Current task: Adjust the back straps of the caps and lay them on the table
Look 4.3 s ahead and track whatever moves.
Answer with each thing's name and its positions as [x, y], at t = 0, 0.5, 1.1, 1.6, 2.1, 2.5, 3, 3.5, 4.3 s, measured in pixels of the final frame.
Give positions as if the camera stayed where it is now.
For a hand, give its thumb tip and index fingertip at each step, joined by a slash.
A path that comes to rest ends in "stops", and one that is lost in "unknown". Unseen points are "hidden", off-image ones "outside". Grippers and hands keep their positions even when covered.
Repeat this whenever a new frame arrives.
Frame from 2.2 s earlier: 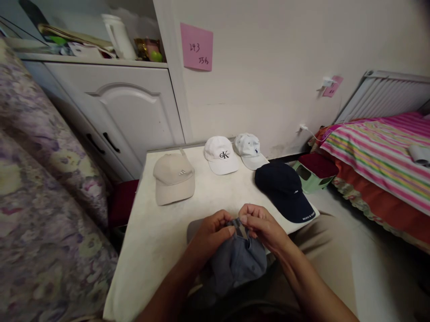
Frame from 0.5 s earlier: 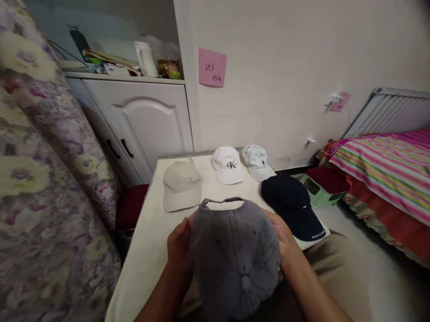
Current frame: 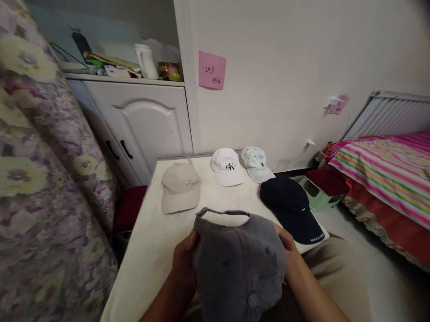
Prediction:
gray Always cap: [240, 268] [237, 255] [228, 244] [228, 242] [228, 240] stops
left hand: [200, 235]/[203, 239] [198, 218]/[206, 224] [205, 216]/[204, 211] [204, 221]/[198, 212] [206, 209]/[213, 207] [198, 211]/[204, 204] [202, 210]/[211, 205] [199, 213]/[201, 205] [199, 213]/[202, 204]

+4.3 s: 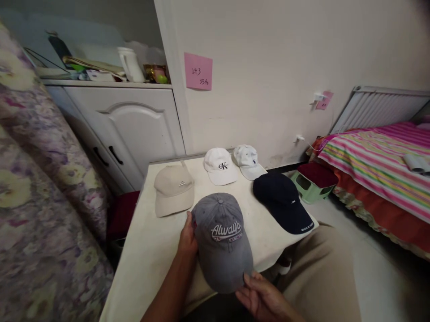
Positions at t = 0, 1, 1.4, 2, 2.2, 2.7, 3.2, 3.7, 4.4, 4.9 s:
gray Always cap: [222, 237] [245, 208] [246, 209] [249, 206] [248, 207] [250, 208] [240, 210] stops
beige cap: [174, 189] [174, 189] [174, 189] [174, 189] [174, 189] [174, 189] [174, 189] [174, 189] [172, 186] [201, 201]
left hand: [193, 215]/[196, 206] [213, 195]/[220, 190] [212, 196]/[217, 192] [214, 187]/[220, 187] [214, 188]/[219, 188] [221, 200]/[222, 197] [188, 217]/[188, 218] [162, 219]/[163, 211] [170, 214]/[164, 214] [188, 249]/[189, 242]
right hand: [246, 279]/[245, 273] [262, 235]/[259, 233] [264, 236]/[265, 242] [265, 236]/[264, 237] [264, 234]/[264, 242] [266, 240]/[264, 250] [230, 262]/[231, 270] [200, 255]/[204, 260] [201, 254]/[202, 257] [227, 220]/[223, 204]

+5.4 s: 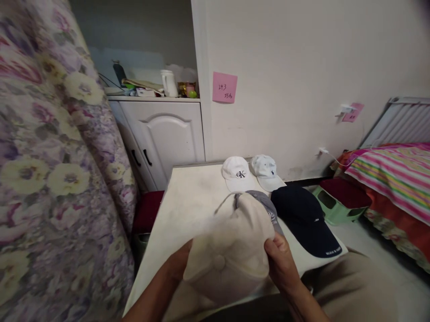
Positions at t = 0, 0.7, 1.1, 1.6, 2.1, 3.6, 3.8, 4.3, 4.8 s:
beige cap: [230, 250] [224, 271] [222, 260] [247, 288] [263, 303] [265, 304] [265, 305] [259, 310] [259, 310]
right hand: [264, 241]/[252, 238] [266, 256]/[248, 242] [263, 249]/[251, 232] [288, 278]/[277, 268] [290, 255]/[288, 255] [299, 244]/[292, 249] [295, 250]/[288, 250] [263, 262]/[269, 267] [263, 264]/[267, 267]

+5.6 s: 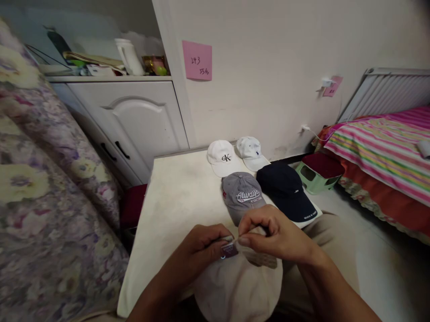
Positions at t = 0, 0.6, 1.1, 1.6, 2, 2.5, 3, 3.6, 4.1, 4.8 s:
beige cap: [238, 280] [238, 280] [238, 280] [234, 280] [233, 279] [234, 279] [234, 279] [233, 282] [233, 283] [232, 288]
left hand: [233, 244]/[230, 258] [234, 240]/[230, 253] [237, 244]/[231, 249] [229, 237]/[223, 241] [228, 234]/[221, 239] [229, 235]/[222, 240] [230, 235]/[223, 240] [231, 241]/[224, 245] [232, 241]/[222, 246] [234, 244]/[222, 250]
right hand: [239, 242]/[242, 246] [238, 241]/[239, 241] [236, 242]/[243, 242] [234, 235]/[240, 235] [231, 236]/[238, 237] [235, 240]/[240, 239] [232, 238]/[235, 234] [234, 244]/[236, 240] [237, 245]/[241, 246] [240, 248]/[245, 252]

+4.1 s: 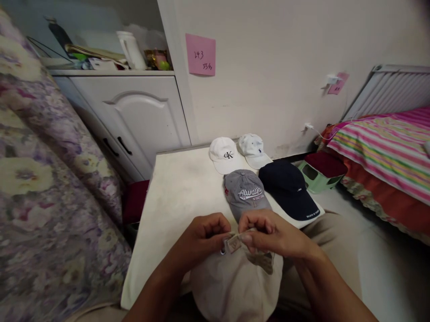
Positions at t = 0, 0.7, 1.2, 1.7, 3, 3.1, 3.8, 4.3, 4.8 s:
beige cap: [236, 278] [235, 282] [243, 285] [256, 281] [272, 272] [273, 272] [270, 266] [266, 274] [266, 295]
left hand: [236, 237]/[226, 242] [238, 240]/[225, 246] [248, 245]/[235, 252] [250, 251]/[254, 254] [264, 256]/[267, 260] [264, 255]/[268, 259] [261, 248]/[261, 253] [247, 238]/[249, 247] [258, 267]/[255, 242]
right hand: [241, 241]/[245, 242] [244, 244]/[249, 248] [247, 254]/[248, 253] [256, 252]/[259, 253] [275, 248]/[271, 251] [274, 248]/[271, 251] [272, 242]/[271, 246] [266, 240]/[261, 240] [262, 246]/[260, 249]

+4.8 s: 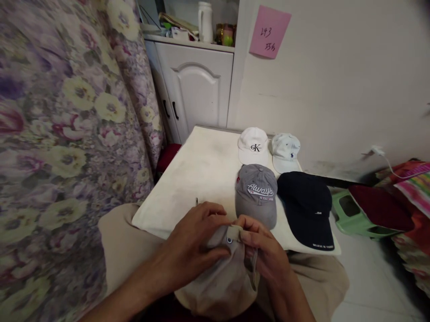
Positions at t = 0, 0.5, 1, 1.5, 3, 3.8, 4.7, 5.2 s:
left hand: [229, 248]/[235, 226] [210, 237]/[225, 227] [225, 255]/[230, 229] [222, 246]/[226, 226] [225, 243]/[229, 226] [224, 240]/[233, 223] [229, 242]/[238, 222] [229, 242]/[233, 228]
right hand: [240, 234]/[239, 236] [242, 229]/[240, 233] [240, 238]/[237, 239] [233, 236]/[231, 228] [232, 236]/[234, 236] [237, 236]/[238, 236] [238, 239]/[233, 237] [237, 238]/[239, 240]

